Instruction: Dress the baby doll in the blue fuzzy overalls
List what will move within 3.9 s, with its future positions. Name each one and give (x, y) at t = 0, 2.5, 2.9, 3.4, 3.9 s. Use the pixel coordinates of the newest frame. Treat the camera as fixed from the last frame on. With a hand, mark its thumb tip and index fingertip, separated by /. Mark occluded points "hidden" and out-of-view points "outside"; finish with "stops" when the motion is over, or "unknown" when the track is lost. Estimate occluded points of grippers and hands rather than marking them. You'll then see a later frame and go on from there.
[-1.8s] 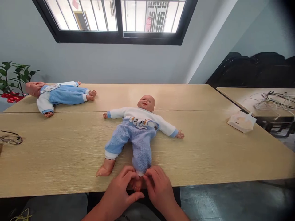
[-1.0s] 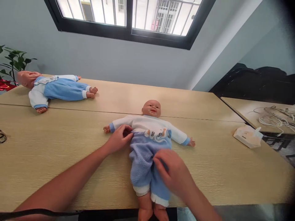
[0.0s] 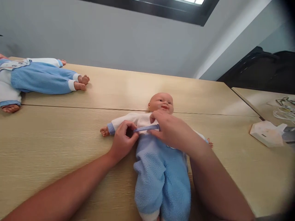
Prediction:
blue fuzzy overalls: (162, 167) (159, 169) (160, 173) (162, 171) (160, 168)
left hand: (136, 131)/(135, 129) (134, 133)/(136, 130) (133, 137)/(135, 136) (132, 130)/(131, 129) (134, 125)/(131, 126)
right hand: (153, 129)/(152, 125) (124, 120)/(111, 110) (148, 118)/(134, 117) (148, 131)/(137, 134) (136, 117)/(138, 122)

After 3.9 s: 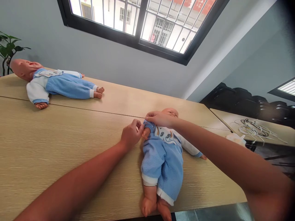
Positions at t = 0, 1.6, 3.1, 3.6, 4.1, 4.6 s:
blue fuzzy overalls: (164, 157) hidden (160, 156) (161, 154) (160, 153) (158, 153)
left hand: (144, 125)/(141, 126) (135, 124)/(138, 120) (133, 123)/(135, 120) (143, 119)/(144, 118) (158, 121)/(160, 121) (150, 122)/(152, 122)

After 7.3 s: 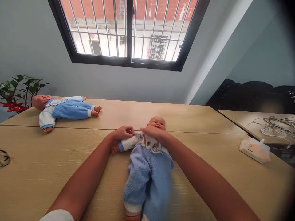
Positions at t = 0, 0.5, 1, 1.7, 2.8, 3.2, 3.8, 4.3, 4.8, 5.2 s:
baby doll in white top: (151, 149) (150, 148) (149, 150) (153, 150) (155, 152) (155, 151) (155, 155) (159, 156) (158, 157) (159, 155)
blue fuzzy overalls: (150, 171) (148, 169) (147, 169) (149, 169) (150, 172) (151, 170) (151, 172) (155, 175) (149, 174) (149, 176)
left hand: (135, 136)/(133, 135) (136, 131)/(132, 131) (135, 130)/(136, 132) (154, 135)/(154, 133) (159, 141)/(163, 140) (162, 136)/(162, 136) (167, 155)/(164, 146) (167, 159)/(171, 154) (166, 153)/(166, 150) (171, 174)/(173, 167)

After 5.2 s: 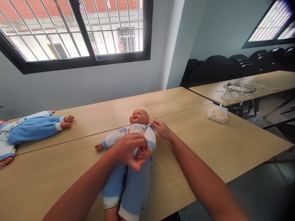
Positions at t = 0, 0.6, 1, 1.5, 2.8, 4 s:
baby doll in white top: (133, 144) (128, 141) (129, 140) (132, 137) (133, 140) (133, 145)
blue fuzzy overalls: (129, 167) (121, 161) (123, 158) (126, 160) (133, 161) (130, 167)
left hand: (142, 158)/(142, 152) (111, 118)/(116, 121) (118, 121)/(120, 124) (163, 168)/(155, 155) (115, 138)/(117, 132) (113, 139)/(111, 137)
right hand: (150, 122)/(150, 127) (149, 128)/(141, 127) (143, 129)/(144, 127) (148, 132)/(148, 132) (123, 121)/(123, 118) (129, 124)/(130, 126)

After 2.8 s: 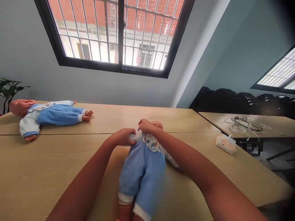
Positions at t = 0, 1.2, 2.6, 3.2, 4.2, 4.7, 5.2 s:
baby doll in white top: (148, 149) (149, 152) (143, 152) (146, 147) stops
blue fuzzy overalls: (144, 169) (142, 175) (144, 174) (153, 168) (154, 175) stops
left hand: (133, 143)/(134, 137) (131, 143)/(128, 141) (135, 139)/(132, 141) (131, 211)/(131, 207) (131, 219)/(129, 220) outside outside
right hand: (141, 129)/(140, 126) (149, 133)/(148, 135) (160, 150)/(158, 143) (157, 195)/(153, 192) outside outside (171, 220)/(168, 217)

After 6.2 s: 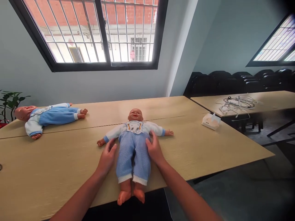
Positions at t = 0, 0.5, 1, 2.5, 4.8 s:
baby doll in white top: (135, 133) (135, 133) (135, 134) (166, 105) (184, 100)
blue fuzzy overalls: (134, 147) (135, 147) (135, 148) (162, 109) (178, 102)
baby doll in blue and white outfit: (49, 115) (49, 115) (49, 115) hidden (88, 117)
left hand: (115, 144)/(115, 138) (123, 134)/(125, 128) (126, 129)/(129, 124) (124, 118)/(121, 123) (102, 126)/(103, 129)
right hand: (147, 138)/(150, 129) (146, 130)/(144, 125) (150, 129)/(150, 127) (161, 107)/(158, 105) (169, 121)/(168, 119)

